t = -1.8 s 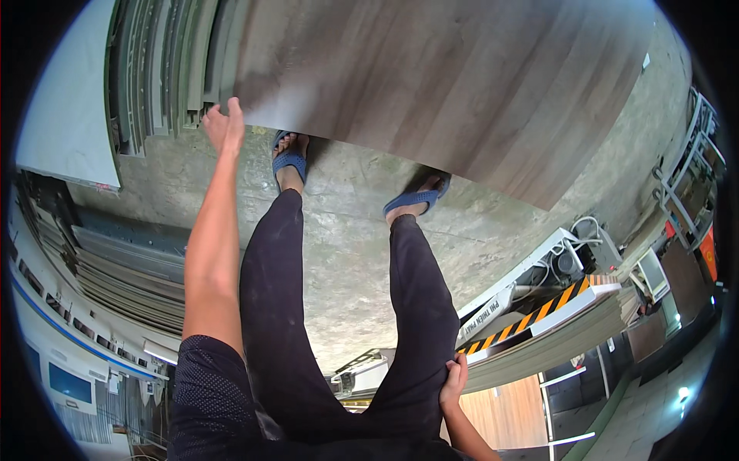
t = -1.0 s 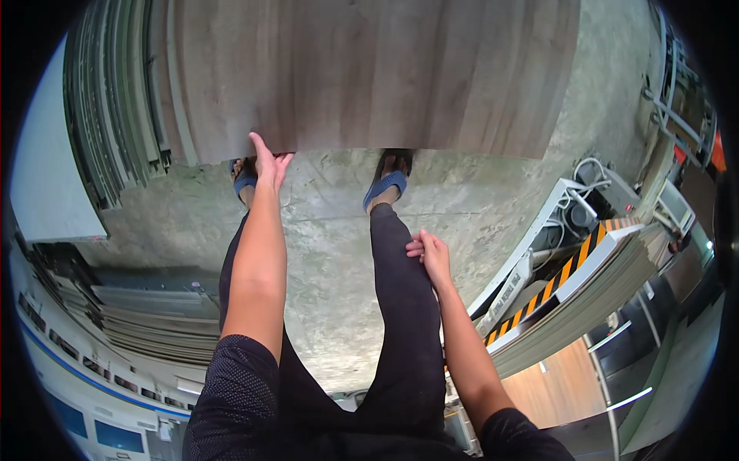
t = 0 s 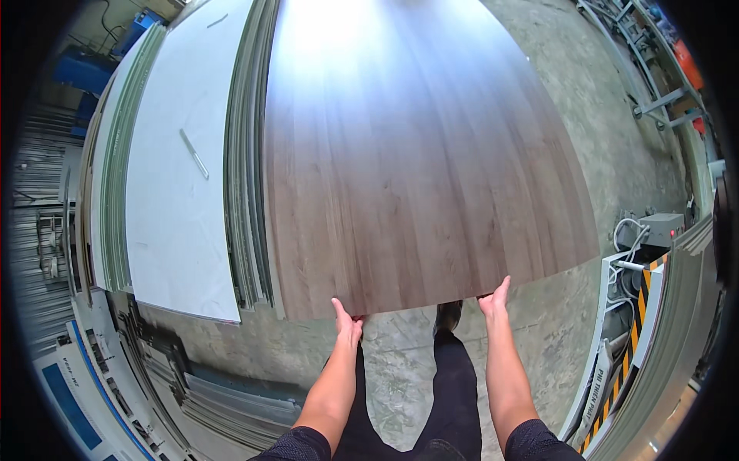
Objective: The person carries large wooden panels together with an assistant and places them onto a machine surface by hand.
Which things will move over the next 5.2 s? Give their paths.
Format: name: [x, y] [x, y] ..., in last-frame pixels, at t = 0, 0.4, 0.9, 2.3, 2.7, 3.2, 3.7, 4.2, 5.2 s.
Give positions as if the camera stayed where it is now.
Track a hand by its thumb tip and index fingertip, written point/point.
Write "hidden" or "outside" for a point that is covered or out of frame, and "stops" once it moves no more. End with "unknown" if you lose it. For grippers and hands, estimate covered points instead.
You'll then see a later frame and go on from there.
large brown wood-grain panel: [404, 127] [415, 107] [427, 115] [559, 41] [703, 169] [698, 296] [675, 368] [637, 431] outside
left hand: [334, 297]/[349, 298] [324, 298]/[341, 296] [328, 313]/[346, 310] [319, 356]/[336, 352] [393, 422]/[400, 408] outside/[495, 455] outside outside outside
right hand: [512, 274]/[494, 271] [520, 275]/[502, 272] [523, 296]/[504, 290] [593, 344]/[563, 332] [635, 368]/[610, 354] [624, 405]/[605, 400] [608, 443]/[596, 439] outside outside

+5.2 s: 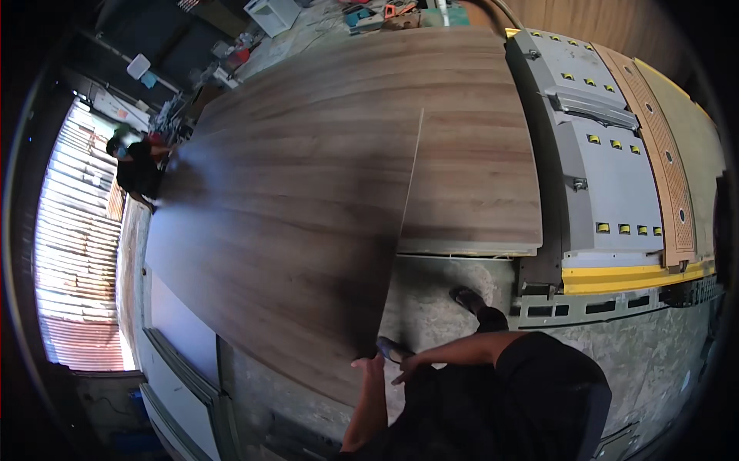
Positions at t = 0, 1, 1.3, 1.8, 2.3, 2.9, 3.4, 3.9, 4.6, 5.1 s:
large brown wood-grain panel: [277, 225] [346, 174] [358, 163] [377, 132] [400, 126] [411, 115] [348, 145] stops
left hand: [344, 361]/[356, 344] [437, 300]/[447, 304] [441, 284]/[453, 285] [477, 227]/[497, 245] [425, 346]/[414, 339] [410, 335]/[416, 340] [426, 318]/[428, 320] [398, 414]/[407, 414] [363, 438]/[370, 434] [287, 426]/[294, 423]
right hand: [397, 385]/[404, 376] [482, 287]/[490, 264] [475, 292]/[482, 264] [498, 225]/[515, 202] [498, 227]/[515, 200] [503, 201]/[508, 179] [500, 204]/[504, 181] [486, 191]/[491, 183] [382, 336]/[399, 334] [229, 344]/[235, 338]

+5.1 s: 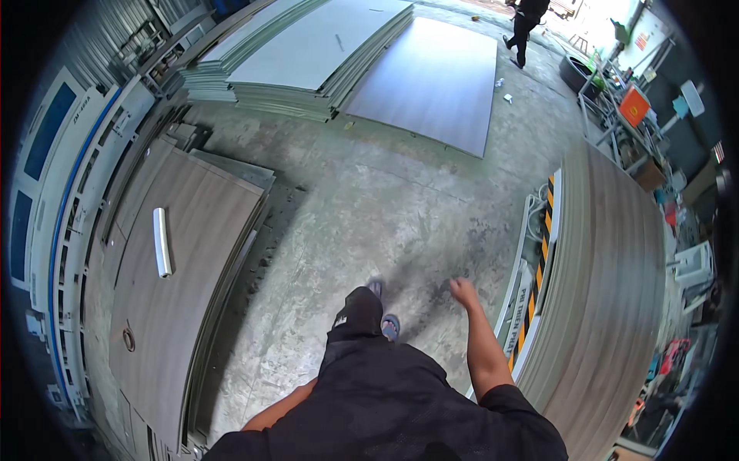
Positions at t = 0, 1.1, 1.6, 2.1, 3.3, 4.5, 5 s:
large brown wood-grain panel: [433, 81] [433, 81] [433, 81] [433, 81] [433, 81] [415, 104] [425, 73]
left hand: [323, 354]/[325, 354] [375, 93]/[369, 94] outside outside [371, 113]/[367, 126] [367, 111]/[369, 122] [371, 102]/[376, 113]
right hand: [451, 279]/[455, 283] [448, 131]/[452, 139] [429, 84]/[430, 91] [426, 88]/[427, 96] [427, 126]/[423, 136] [433, 126]/[424, 133] [446, 117]/[437, 121]

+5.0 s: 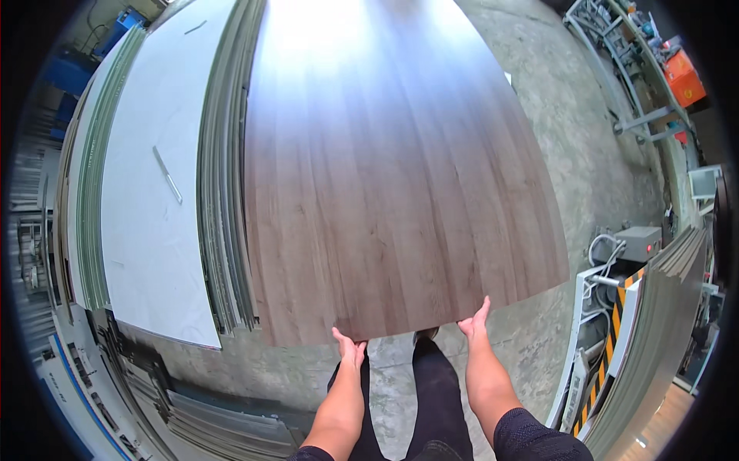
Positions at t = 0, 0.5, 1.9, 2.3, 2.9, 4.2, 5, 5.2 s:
large brown wood-grain panel: [387, 144] [402, 118] [491, 90] [583, 87] [661, 267] [607, 430] [585, 454] outside
left hand: [332, 326]/[350, 323] [291, 344]/[316, 335] [298, 396]/[317, 388] [319, 387]/[327, 380] [438, 456]/[426, 429] outside outside outside
right hand: [491, 295]/[470, 291] [503, 310]/[482, 307] [569, 359]/[545, 348] [589, 359]/[561, 347] [597, 419]/[576, 413] outside outside outside

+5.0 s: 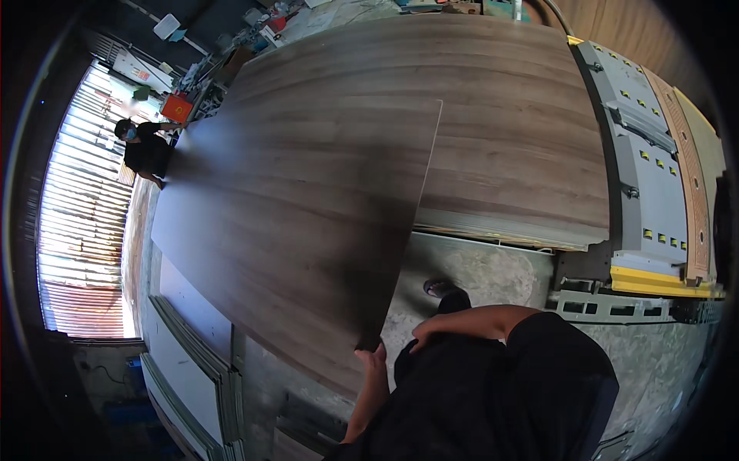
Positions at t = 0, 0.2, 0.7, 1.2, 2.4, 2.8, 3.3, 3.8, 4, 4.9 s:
large brown wood-grain panel: [294, 219] [312, 205] [419, 170] [477, 127] [484, 108] [310, 84] stops
left hand: [348, 336]/[355, 325] [414, 322]/[418, 312] [499, 310]/[497, 307] [539, 264]/[525, 278] [498, 359]/[495, 363] [478, 381]/[474, 383] [419, 408]/[428, 409] [363, 404]/[375, 403] [329, 396]/[341, 396] [205, 360]/[211, 362]
right hand: [411, 349]/[420, 337] [425, 360]/[432, 350] [488, 320]/[486, 323] [579, 264]/[578, 265] [577, 207]/[587, 185] [566, 224]/[583, 204] [470, 305]/[477, 299] [318, 286]/[327, 280] [255, 318]/[262, 314] [243, 302]/[248, 298]

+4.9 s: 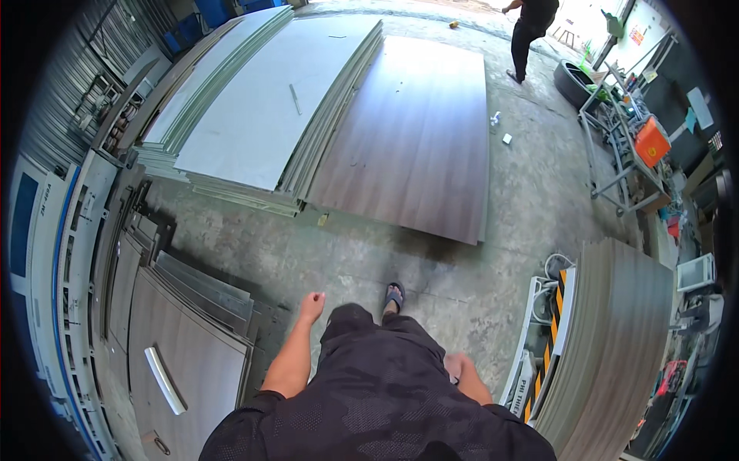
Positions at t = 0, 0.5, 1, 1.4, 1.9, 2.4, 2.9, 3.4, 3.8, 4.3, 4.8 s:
large brown wood-grain panel: [416, 129] [416, 129] [416, 129] [387, 185] [391, 180] [397, 161] [393, 173] [406, 157] [411, 151] [423, 142] [427, 132]
left hand: [322, 290]/[319, 294] [313, 243]/[309, 253] [345, 197]/[346, 209] [329, 204]/[334, 217] [331, 204]/[335, 214] [334, 207]/[339, 217] [340, 208]/[344, 220] [345, 200]/[352, 210] [344, 198]/[352, 207] [352, 199]/[361, 208] [347, 195]/[355, 204]
right hand: [439, 358]/[444, 360] [424, 189]/[420, 195] [406, 215]/[402, 228] [413, 221]/[404, 235] [413, 221]/[404, 229] [417, 222]/[407, 229] [425, 220]/[416, 229] [435, 218]/[426, 227] [440, 216]/[431, 220] [448, 213]/[438, 218] [450, 203]/[440, 212]

